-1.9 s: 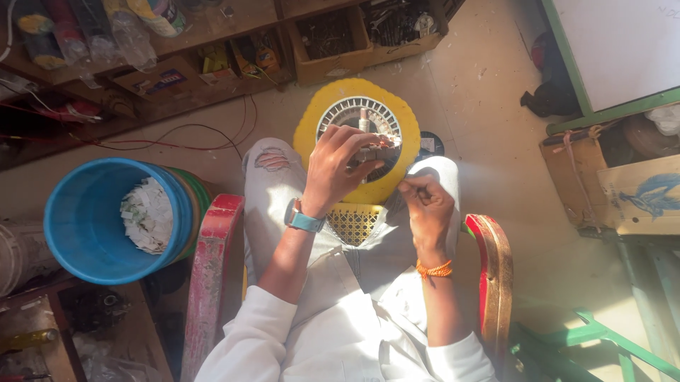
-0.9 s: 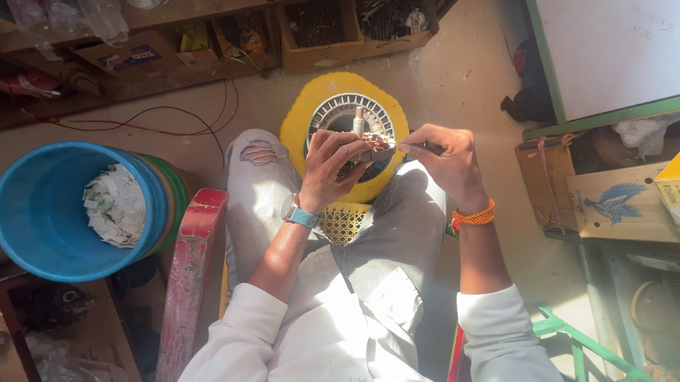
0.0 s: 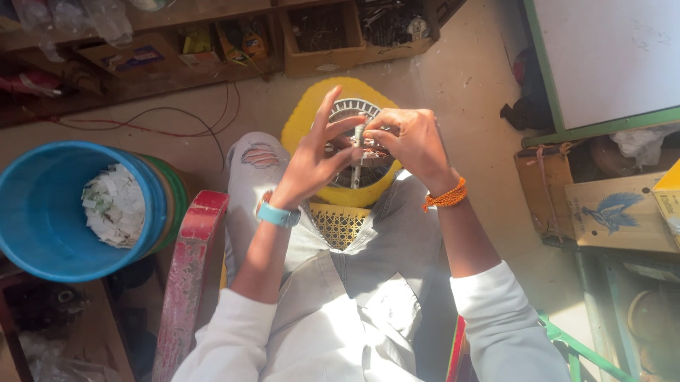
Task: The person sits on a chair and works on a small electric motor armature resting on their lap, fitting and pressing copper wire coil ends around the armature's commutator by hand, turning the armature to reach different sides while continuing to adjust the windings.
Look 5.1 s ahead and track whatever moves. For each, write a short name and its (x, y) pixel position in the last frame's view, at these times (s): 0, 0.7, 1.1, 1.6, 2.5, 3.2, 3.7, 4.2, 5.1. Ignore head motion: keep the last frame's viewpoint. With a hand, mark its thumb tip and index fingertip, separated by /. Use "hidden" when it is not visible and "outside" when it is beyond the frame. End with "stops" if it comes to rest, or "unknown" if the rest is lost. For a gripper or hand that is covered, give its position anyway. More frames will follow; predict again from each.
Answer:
thin copper wire: (364, 134) (355, 173) (351, 171) (386, 170) (361, 132) (359, 171) (393, 176) (391, 143) (364, 136)
left hand: (360, 159)/(338, 88) (357, 154)/(380, 97) (354, 148)/(369, 122) (368, 165)/(371, 141) (368, 149)/(354, 79) (361, 152)/(382, 111) (373, 170)/(379, 146) (366, 163)/(373, 143) (366, 137)/(363, 96)
right hand: (367, 134)/(369, 128) (357, 182)/(361, 182) (350, 182)/(351, 181) (389, 179)/(393, 175) (370, 133)/(375, 128) (363, 179)/(363, 182) (399, 190)/(399, 186) (396, 146)/(399, 139) (365, 138)/(374, 135)

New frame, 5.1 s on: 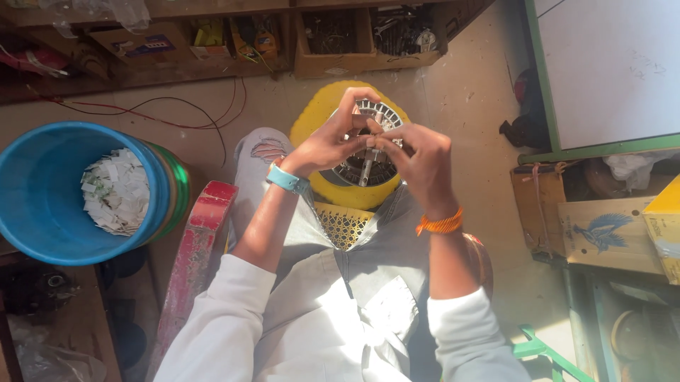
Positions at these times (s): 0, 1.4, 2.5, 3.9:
thin copper wire: (375, 139) (399, 130) (365, 165) (377, 136)
left hand: (377, 140)/(378, 100) (381, 167)/(386, 141) (377, 146)/(393, 116) (378, 144)/(377, 93)
right hand: (376, 142)/(386, 139) (406, 126)/(410, 126) (364, 174)/(368, 176) (378, 137)/(389, 137)

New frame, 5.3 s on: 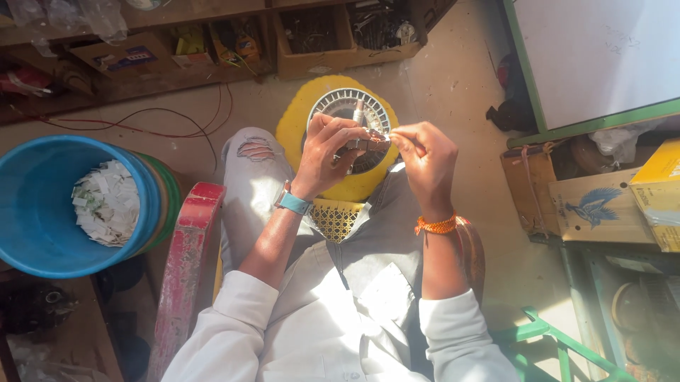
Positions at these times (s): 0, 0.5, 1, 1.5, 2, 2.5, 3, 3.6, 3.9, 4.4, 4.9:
thin copper wire: (388, 136) (393, 159) (396, 153) (369, 128) (360, 140) (355, 168) (371, 176) (371, 126) (357, 126) (354, 151) (352, 140)
left hand: (359, 154)/(365, 133) (363, 156)/(365, 135) (363, 154)/(368, 138) (360, 159)/(360, 129) (360, 138)/(358, 103) (356, 139)/(357, 125) (363, 158)/(367, 133) (363, 161)/(362, 128) (358, 138)/(349, 76) (354, 142)/(356, 80) (361, 131)/(355, 60)
right hand: (395, 136)/(397, 133) (399, 165)/(401, 161) (405, 157)/(405, 155) (374, 123)/(373, 119) (361, 141)/(368, 141) (354, 177)/(356, 180) (372, 186)/(374, 186) (378, 123)/(377, 116) (365, 128)/(367, 119) (355, 159)/(360, 156) (352, 148)/(356, 147)

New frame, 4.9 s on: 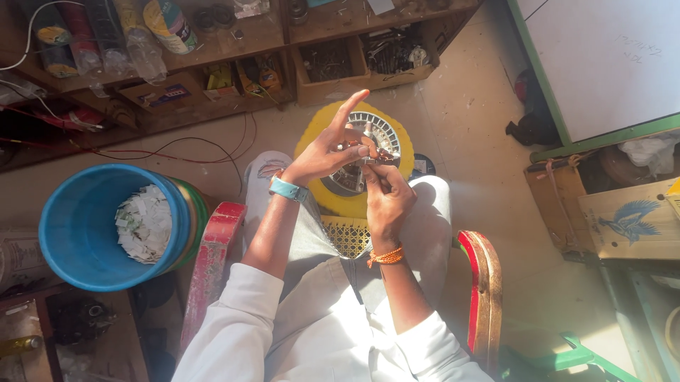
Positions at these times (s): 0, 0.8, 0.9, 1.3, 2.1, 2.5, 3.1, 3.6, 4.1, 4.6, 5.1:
thin copper wire: (363, 160) (396, 177) (398, 170) (380, 146) (374, 166) (364, 179) (398, 178) (389, 150) (365, 145) (366, 181) (404, 170)
left hand: (370, 152)/(363, 88) (373, 177)/(376, 155) (372, 175)/(375, 155) (376, 176)/(363, 130) (372, 159)/(385, 109) (370, 158)/(379, 126) (377, 177)/(379, 155) (377, 177)/(379, 157) (372, 152)/(371, 103) (369, 156)/(376, 131) (378, 173)/(378, 152)
right hand: (364, 168)/(368, 167) (402, 186)/(405, 182) (405, 175)/(407, 171) (385, 145)/(385, 140) (379, 171)/(384, 171) (366, 186)/(368, 187) (405, 186)/(405, 184) (396, 148)/(396, 146) (365, 142)/(375, 141) (368, 188)/(368, 190) (410, 176)/(413, 175)

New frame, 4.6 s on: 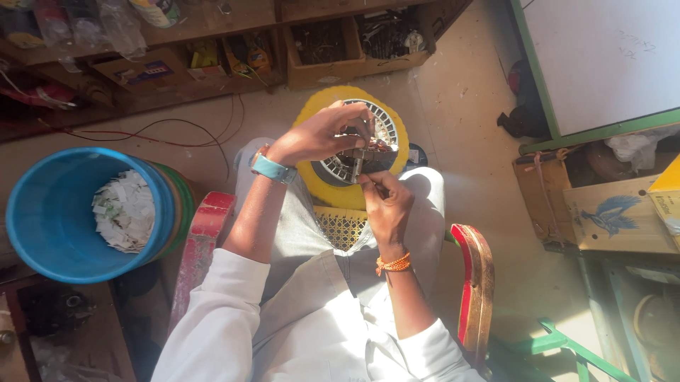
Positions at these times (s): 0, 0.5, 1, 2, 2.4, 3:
thin copper wire: (361, 171) (400, 160) (377, 130) (369, 139) (362, 170) (396, 166)
left hand: (365, 145)/(373, 119) (374, 163)/(374, 141) (376, 169)/(373, 137) (370, 139)/(377, 68) (367, 148)/(389, 109) (374, 165)/(376, 142)
right hand: (362, 177)/(363, 180) (406, 166)/(409, 165) (382, 128)/(385, 126) (373, 140)/(379, 142) (365, 176)/(365, 182) (402, 174)/(405, 173)

